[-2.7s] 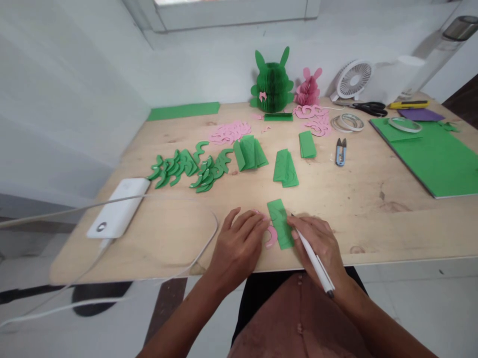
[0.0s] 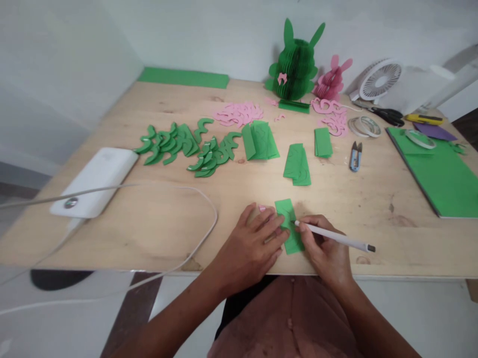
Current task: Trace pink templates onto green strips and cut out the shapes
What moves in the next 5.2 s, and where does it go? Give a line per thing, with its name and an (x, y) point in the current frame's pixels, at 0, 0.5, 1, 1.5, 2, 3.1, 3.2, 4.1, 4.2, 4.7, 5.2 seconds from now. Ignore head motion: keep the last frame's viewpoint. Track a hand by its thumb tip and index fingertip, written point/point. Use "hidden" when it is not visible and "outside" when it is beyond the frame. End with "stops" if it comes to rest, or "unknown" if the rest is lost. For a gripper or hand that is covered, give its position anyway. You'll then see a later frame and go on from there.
white pen: (334, 236) (334, 236) (333, 237) (343, 236) (335, 236) (336, 275) (332, 275) (328, 272) (334, 272) (347, 260) (343, 231)
left hand: (280, 251)/(290, 236) (280, 250)/(291, 235) (281, 250)/(290, 235) (281, 251)/(290, 236) (281, 251)/(291, 237) (256, 233)/(266, 222) (257, 236)/(267, 225) (276, 249)/(288, 234) (284, 252)/(294, 238) (295, 260)/(299, 247) (294, 258)/(301, 244)
right hand: (302, 226)/(299, 227) (301, 227)/(298, 228) (300, 227)/(298, 230) (307, 225)/(304, 226) (304, 226)/(300, 227) (316, 252)/(314, 237) (313, 254)/(310, 238) (311, 254)/(309, 237) (314, 253)/(311, 236) (322, 241)/(317, 224) (310, 230)/(309, 231)

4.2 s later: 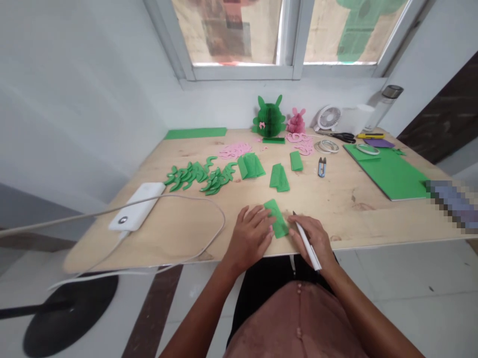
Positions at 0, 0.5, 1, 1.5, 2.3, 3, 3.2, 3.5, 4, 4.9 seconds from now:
white pen: (307, 243) (312, 230) (308, 212) (308, 213) (307, 213) (309, 213) (313, 212) (309, 213) stops
left hand: (270, 233)/(277, 224) (278, 239)/(282, 232) stops
right hand: (292, 232)/(288, 221) (294, 220)/(291, 211) (287, 216)/(287, 219) (287, 217)/(286, 219) (287, 218)/(287, 220) (288, 217)/(288, 219) (292, 216)/(292, 217) (289, 218)/(288, 220) stops

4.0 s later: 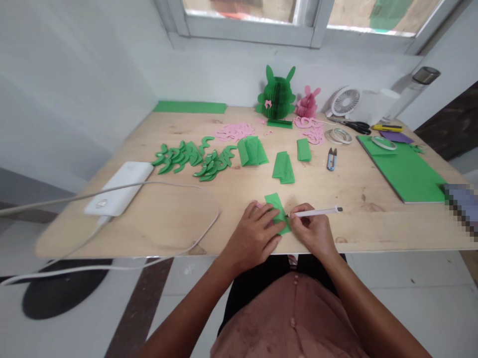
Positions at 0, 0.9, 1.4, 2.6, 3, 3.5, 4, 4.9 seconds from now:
white pen: (315, 212) (317, 212) (327, 223) (291, 238) (294, 237) (296, 239) (293, 238) (296, 221)
green strip with traced outlines: (278, 214) (277, 214) (278, 213) (278, 215) (282, 214) (281, 214) (280, 215) (281, 195)
pink curved template: (264, 212) (264, 212) (264, 212) (264, 212) (264, 212) (264, 212) (264, 212) (267, 198)
left hand: (280, 238)/(287, 228) (280, 238)/(286, 228) (276, 231)/(282, 222) (259, 216)/(265, 213) (262, 224)/(267, 215) (260, 231)/(263, 235) (261, 226)/(262, 229) (266, 214)/(266, 213)
right hand: (293, 216)/(291, 218) (294, 217)/(293, 218) (302, 211)/(295, 206) (288, 222)/(282, 214) (292, 220)/(285, 213) (291, 222)/(284, 214) (290, 222)/(283, 215) (292, 205)/(286, 196)

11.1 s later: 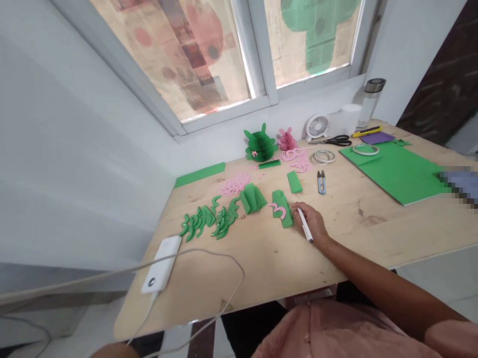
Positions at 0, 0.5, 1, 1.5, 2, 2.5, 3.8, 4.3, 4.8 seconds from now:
white pen: (305, 224) (307, 223) (307, 222) (307, 222) (308, 222) (306, 221) (311, 217) (310, 208) (313, 214)
folded green paper strip: hidden hidden hidden hidden hidden (249, 195) (276, 198) (286, 205) (283, 200)
right hand: (295, 213)/(290, 208) (295, 212)/(292, 208) (295, 211)/(293, 207) (295, 211)/(292, 207) (295, 211)/(293, 206) (296, 211)/(292, 206) (295, 206)/(295, 201) (301, 199)/(298, 197) (304, 206)/(301, 200)

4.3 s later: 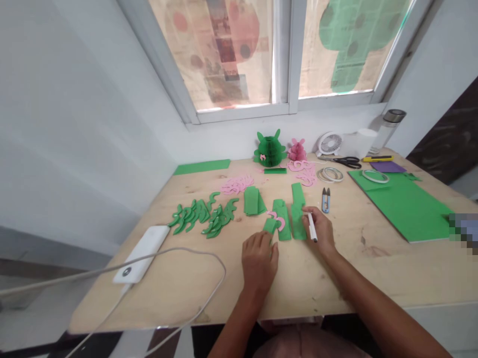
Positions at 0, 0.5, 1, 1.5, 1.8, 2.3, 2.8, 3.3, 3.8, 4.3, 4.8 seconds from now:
white pen: (311, 227) (314, 234) (314, 240) (272, 216) (253, 206) stops
folded green paper strip: (269, 228) (267, 232) (248, 198) stops
folded green paper strip: (298, 222) (295, 216) (296, 211) (296, 211) (296, 211) (295, 211) (298, 216) (295, 218) (300, 215) stops
left hand: (273, 245)/(275, 239) (257, 248)/(262, 242) (244, 211)/(243, 208) (253, 223)/(255, 214) (251, 223)/(256, 217) (251, 222)/(254, 215) (279, 230)/(278, 227) (278, 231)/(278, 232) (277, 230)/(276, 232) (271, 223)/(272, 223) (271, 217)/(272, 217)
right hand: (304, 216)/(301, 212) (306, 223)/(303, 216) (308, 228)/(306, 219) (269, 207)/(262, 201) (256, 197)/(249, 196) (291, 220)/(286, 219) (310, 225)/(307, 225) (302, 223)/(304, 230) (306, 222)/(306, 228) stops

